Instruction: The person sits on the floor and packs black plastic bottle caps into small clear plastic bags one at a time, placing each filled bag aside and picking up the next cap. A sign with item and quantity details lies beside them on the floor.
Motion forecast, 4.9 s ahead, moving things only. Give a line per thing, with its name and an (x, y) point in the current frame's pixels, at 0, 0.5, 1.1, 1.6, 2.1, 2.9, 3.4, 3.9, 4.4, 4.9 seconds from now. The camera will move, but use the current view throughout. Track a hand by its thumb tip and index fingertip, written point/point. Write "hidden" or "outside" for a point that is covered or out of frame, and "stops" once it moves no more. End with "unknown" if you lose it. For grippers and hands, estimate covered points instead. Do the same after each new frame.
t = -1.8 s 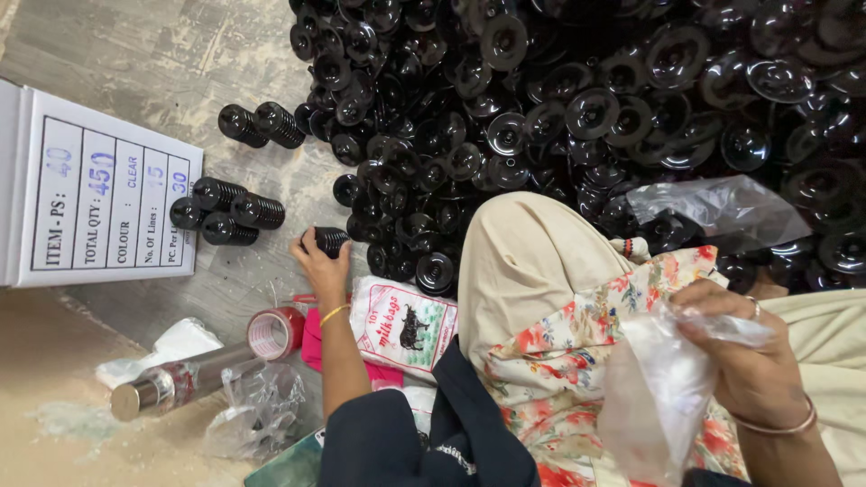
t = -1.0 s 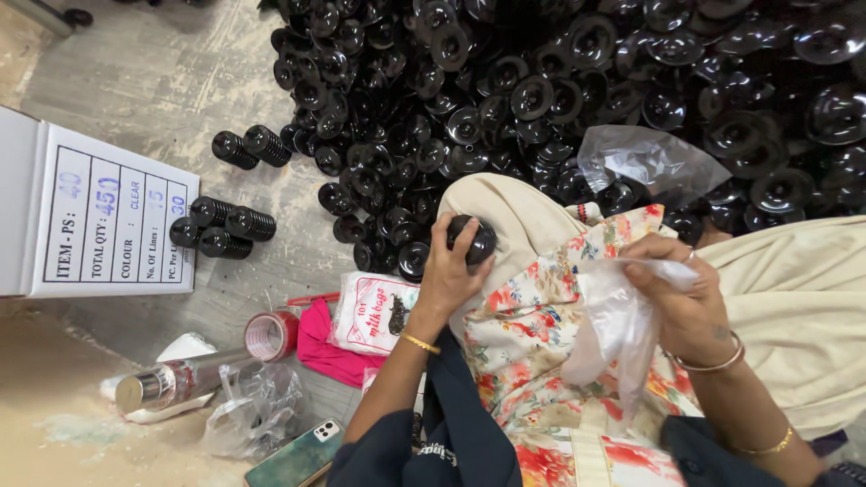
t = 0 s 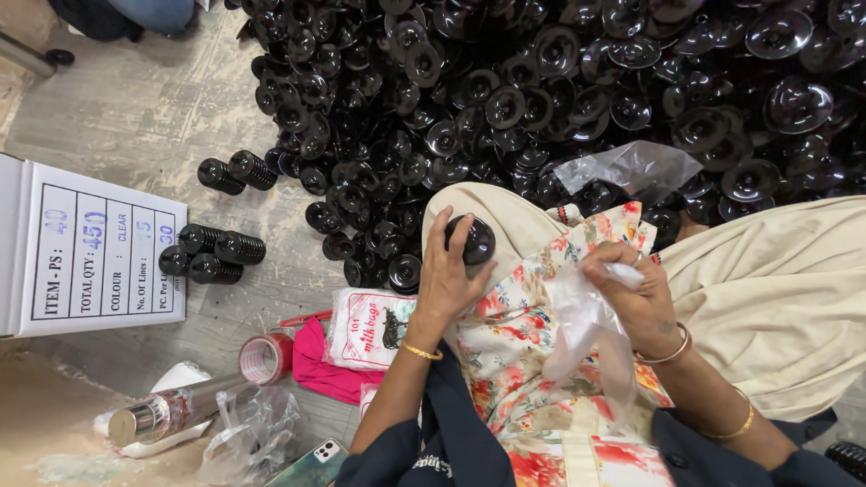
stack of black plastic caps: (470, 239) (466, 240) (466, 240) (466, 240) (466, 240) (482, 263) (513, 319) (510, 309) (513, 313) (535, 260)
bunch of clear plastic bags: (590, 325) (559, 328) (544, 352) (538, 312) (560, 302) (575, 309) (571, 344) (564, 342) (569, 340) (576, 319)
small clear plastic bag: hidden hidden (510, 322) (483, 283) (478, 268) (492, 269) (519, 324) (516, 312) (519, 315) (539, 267)
left hand: (493, 264)/(468, 215) (546, 305)/(533, 278) (476, 282)/(477, 281) (443, 271)/(444, 258) (449, 246)/(455, 240) (459, 284)/(470, 261) (524, 318)/(537, 303) (517, 290)/(523, 283) (518, 287)/(523, 282) (527, 294)/(537, 271)
right hand: (591, 274)/(590, 272) (551, 291)/(553, 298) (553, 276)/(568, 308) (524, 262)/(538, 273) (497, 232)/(497, 237) (554, 270)/(548, 265) (537, 284)/(531, 287) (534, 303)/(531, 301) (535, 317)/(542, 285) (544, 288)/(547, 278)

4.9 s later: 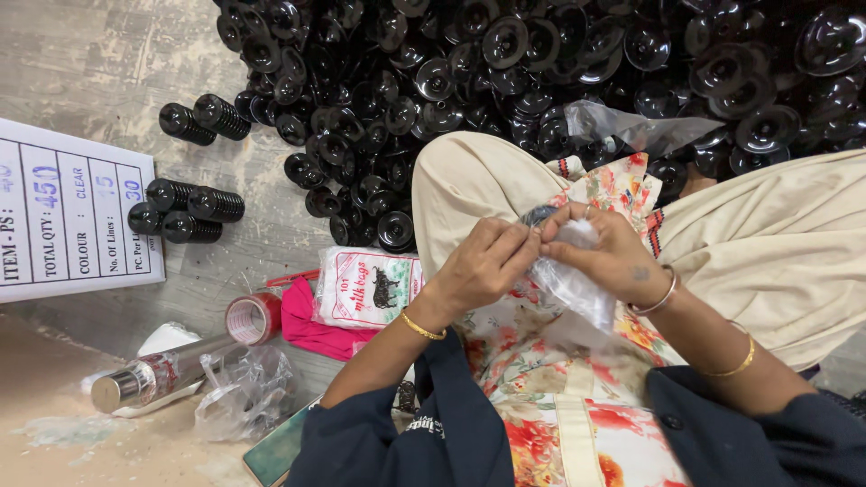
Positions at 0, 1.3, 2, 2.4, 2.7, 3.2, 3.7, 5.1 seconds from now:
stack of black plastic caps: (539, 225) (534, 207) (527, 194) (514, 226) (523, 232) (517, 231) (511, 217) (474, 220)
bunch of clear plastic bags: (575, 281) (553, 266) (578, 264) (585, 289) (561, 292) (556, 283) (551, 283) (513, 260)
small clear plastic bag: (539, 227) (532, 215) (527, 202) (520, 230) (523, 236) (517, 235) (513, 224) (481, 224)
left hand: (525, 255)/(536, 232) (512, 235)/(517, 218) (483, 243)/(495, 213) (533, 273)/(534, 260) (522, 251)/(529, 230) (514, 238)/(517, 230) (511, 247)/(511, 234) (482, 238)/(483, 231)
right hand: (543, 249)/(546, 238) (540, 239)/(544, 216) (559, 212)/(563, 209) (559, 220)/(558, 219) (541, 240)/(540, 239) (533, 246)/(532, 214) (523, 252)/(529, 213) (498, 237)/(494, 222)

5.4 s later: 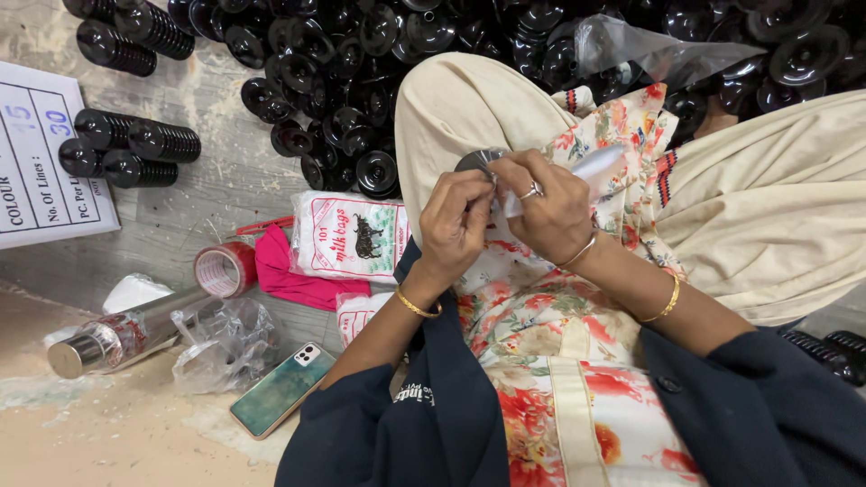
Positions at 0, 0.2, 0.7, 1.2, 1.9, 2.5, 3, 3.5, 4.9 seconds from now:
stack of black plastic caps: (480, 170) (486, 172) (496, 172) (502, 162) (499, 165) (501, 161) (503, 161) (509, 166) (510, 204)
bunch of clear plastic bags: (585, 176) (579, 173) (544, 225) (536, 219) (540, 228) (546, 230) (560, 234) (557, 241) (542, 218)
small clear plastic bag: (483, 170) (488, 172) (498, 172) (503, 165) (499, 168) (501, 165) (503, 165) (511, 167) (510, 200)
left hand: (487, 194)/(487, 189) (488, 192)/(490, 181) (496, 191)/(495, 183) (504, 186)/(504, 168) (487, 181)/(489, 183) (502, 178)/(495, 170) (482, 170)/(477, 165) (503, 197)/(515, 185) (506, 192)/(499, 182)
right hand: (511, 186)/(497, 164) (517, 187)/(505, 169) (516, 184)/(514, 177) (517, 173)/(524, 166) (510, 184)/(516, 170) (510, 175)/(517, 169) (545, 188)/(539, 177) (543, 182)/(538, 181) (512, 187)/(527, 170)

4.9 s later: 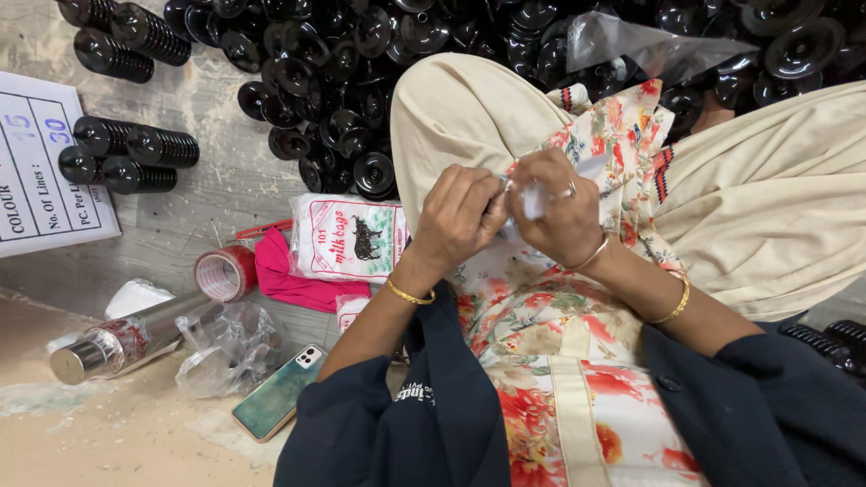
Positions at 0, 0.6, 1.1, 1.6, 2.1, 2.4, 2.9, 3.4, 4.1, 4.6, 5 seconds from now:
stack of black plastic caps: (506, 203) (508, 205) (499, 211) (381, 164) hidden hidden hidden hidden hidden hidden hidden
stack of black plastic caps: (138, 177) (138, 177) (138, 177) (138, 177) (138, 177) (138, 177) (137, 177) (277, 181) (263, 182) (263, 182) (291, 195)
bunch of clear plastic bags: (539, 216) (545, 230) (548, 223) (593, 202) (540, 144) (498, 152) (479, 132) (353, 165) (354, 230) (361, 193) (386, 176)
small clear plastic bag: (506, 199) (506, 201) (498, 206) (374, 159) hidden hidden hidden hidden hidden hidden hidden
small clear plastic bag: hidden hidden hidden hidden hidden hidden hidden hidden (319, 210) (297, 198) (299, 196)
left hand: (502, 191)/(495, 181) (487, 190)/(483, 180) (468, 196)/(473, 184) (323, 158)/(330, 161) outside (159, 141)/(115, 124) (190, 135)/(139, 129) (303, 181)/(264, 167) (279, 194)/(285, 195) (261, 201)/(252, 196) (263, 187)/(268, 181)
right hand: (508, 186)/(523, 169) (508, 182)/(494, 170) (532, 165)/(528, 163) (602, 138)/(587, 128) (537, 74)/(537, 64) (478, 84)/(482, 84) (473, 54)/(475, 54) (322, 109)/(328, 108) (304, 170)/(324, 182) (308, 164)/(322, 162) (319, 184)/(307, 173)

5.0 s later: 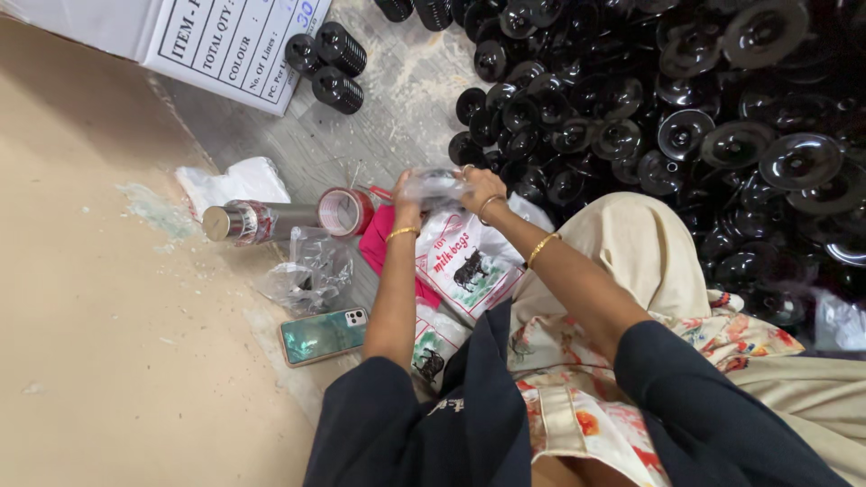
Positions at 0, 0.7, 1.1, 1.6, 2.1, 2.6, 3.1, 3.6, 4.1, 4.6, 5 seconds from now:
stack of black plastic caps: (437, 189) (527, 258) (619, 291) (700, 393) (714, 340) (728, 310) (718, 309) (727, 302) (695, 303) (701, 296) (715, 282)
bunch of clear plastic bags: (514, 223) (718, 192) (703, 344) (734, 428) (710, 395) (705, 365) (701, 361) (786, 290) (735, 299) (688, 352) (707, 347)
small clear plastic bag: (437, 188) (522, 245) (615, 268) (684, 369) (694, 325) (708, 299) (698, 298) (707, 294) (677, 294) (683, 290) (698, 278)
left hand: (418, 163)/(423, 160) (496, 250)/(497, 217) (560, 276)/(580, 264) (692, 369)/(721, 365) (668, 309)/(709, 305) (671, 312)/(707, 296) (669, 311)/(698, 297) (660, 334)/(690, 323) (658, 343)/(685, 334) (644, 319)/(667, 312) (634, 310)/(661, 300)
right hand: (459, 190)/(455, 175) (604, 252)/(567, 226) (688, 271)/(692, 273) (725, 318)/(713, 318) (691, 343)/(696, 338) (692, 323)/(705, 321) (684, 323)/(700, 317) (698, 326)/(717, 335) (699, 323)/(690, 308) (695, 310)/(704, 310) (718, 287)/(720, 284)

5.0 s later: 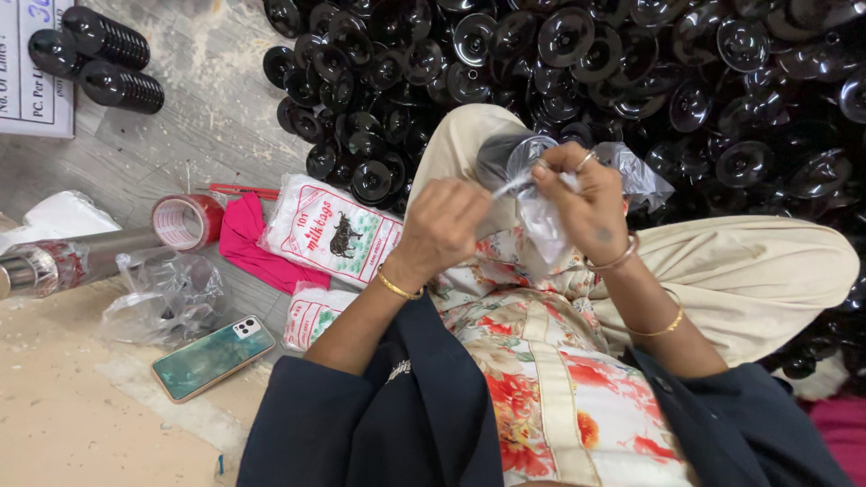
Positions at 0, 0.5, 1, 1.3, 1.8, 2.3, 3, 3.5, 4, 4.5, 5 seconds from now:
stack of black plastic caps: (514, 162) (505, 163) (496, 222) (498, 205) (487, 194) (494, 191) hidden hidden hidden hidden hidden
stack of black plastic caps: hidden hidden hidden (225, 116) (225, 116) (225, 116) (225, 116) (229, 115) (244, 125) (236, 155) (484, 149)
bunch of clear plastic bags: (544, 227) (529, 241) (559, 247) (534, 234) (520, 230) (537, 212) (556, 217) (567, 230) (559, 240) (592, 231) (581, 228)
small clear plastic bag: (516, 168) (506, 166) (499, 218) (499, 202) (490, 194) (496, 191) hidden hidden hidden hidden hidden
left hand: (473, 216)/(489, 198) (501, 186)/(502, 180) (495, 205)/(508, 189) (492, 203)/(502, 184) (487, 207)/(490, 191) (485, 195)/(482, 189) unknown
right hand: (536, 171)/(537, 168) (517, 197)/(521, 190) (529, 195)/(522, 170) (515, 198)/(530, 164) (514, 188)/(508, 175) (522, 183)/(524, 177) (564, 175)/(563, 164) (571, 165)/(582, 156) (572, 174)/(583, 173) (635, 178)/(660, 171) (622, 183)/(649, 175)

